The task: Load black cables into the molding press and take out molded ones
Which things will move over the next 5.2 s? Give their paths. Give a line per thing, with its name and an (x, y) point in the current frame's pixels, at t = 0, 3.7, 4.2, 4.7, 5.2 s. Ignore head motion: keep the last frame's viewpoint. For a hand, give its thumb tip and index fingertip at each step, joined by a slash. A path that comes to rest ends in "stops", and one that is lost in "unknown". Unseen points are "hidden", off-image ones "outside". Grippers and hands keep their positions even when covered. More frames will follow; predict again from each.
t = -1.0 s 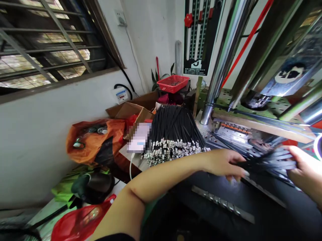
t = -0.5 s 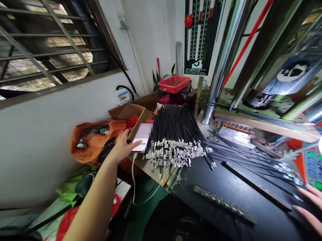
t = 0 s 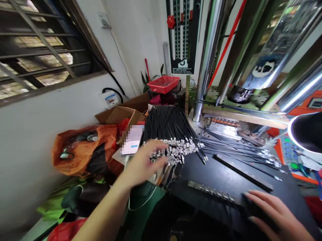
slotted metal fixture bar: (242, 173) (235, 170) (222, 193) (227, 194) (227, 194)
bunch of black cables: hidden hidden hidden (194, 137) (239, 169)
left hand: (163, 159)/(163, 147) (135, 142)/(125, 134) (158, 145)/(166, 141) (185, 147)/(191, 148) (169, 190)/(172, 188)

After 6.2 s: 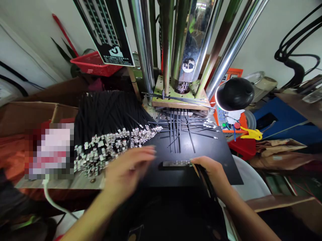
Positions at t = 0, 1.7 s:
left hand: (158, 162)/(165, 163) (155, 159)/(161, 153)
right hand: (197, 167)/(190, 166) (204, 166)/(200, 168)

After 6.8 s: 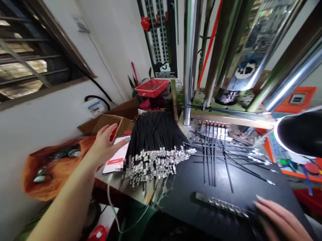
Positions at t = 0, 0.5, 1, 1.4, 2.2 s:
slotted metal fixture bar: (213, 125) (219, 134) (225, 144) (256, 188) (249, 185)
bunch of black cables: (213, 154) (213, 162) (213, 169) (245, 199) (240, 158)

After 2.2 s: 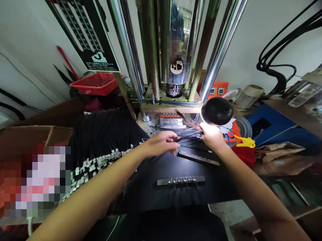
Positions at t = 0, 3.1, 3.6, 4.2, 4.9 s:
slotted metal fixture bar: (199, 158) (199, 158) (199, 158) (169, 186) (168, 186)
left hand: (177, 149)/(177, 146) (139, 215)/(143, 199) (141, 222)/(143, 194) (126, 230)/(137, 221) (107, 150)/(116, 143)

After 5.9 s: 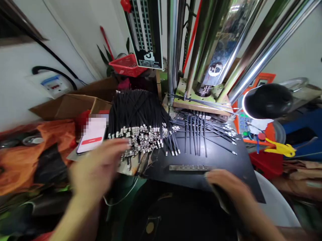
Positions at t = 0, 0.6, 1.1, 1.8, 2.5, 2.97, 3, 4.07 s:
bunch of black cables: (208, 156) (219, 190) (214, 186) (219, 187) (213, 185) (194, 184) stops

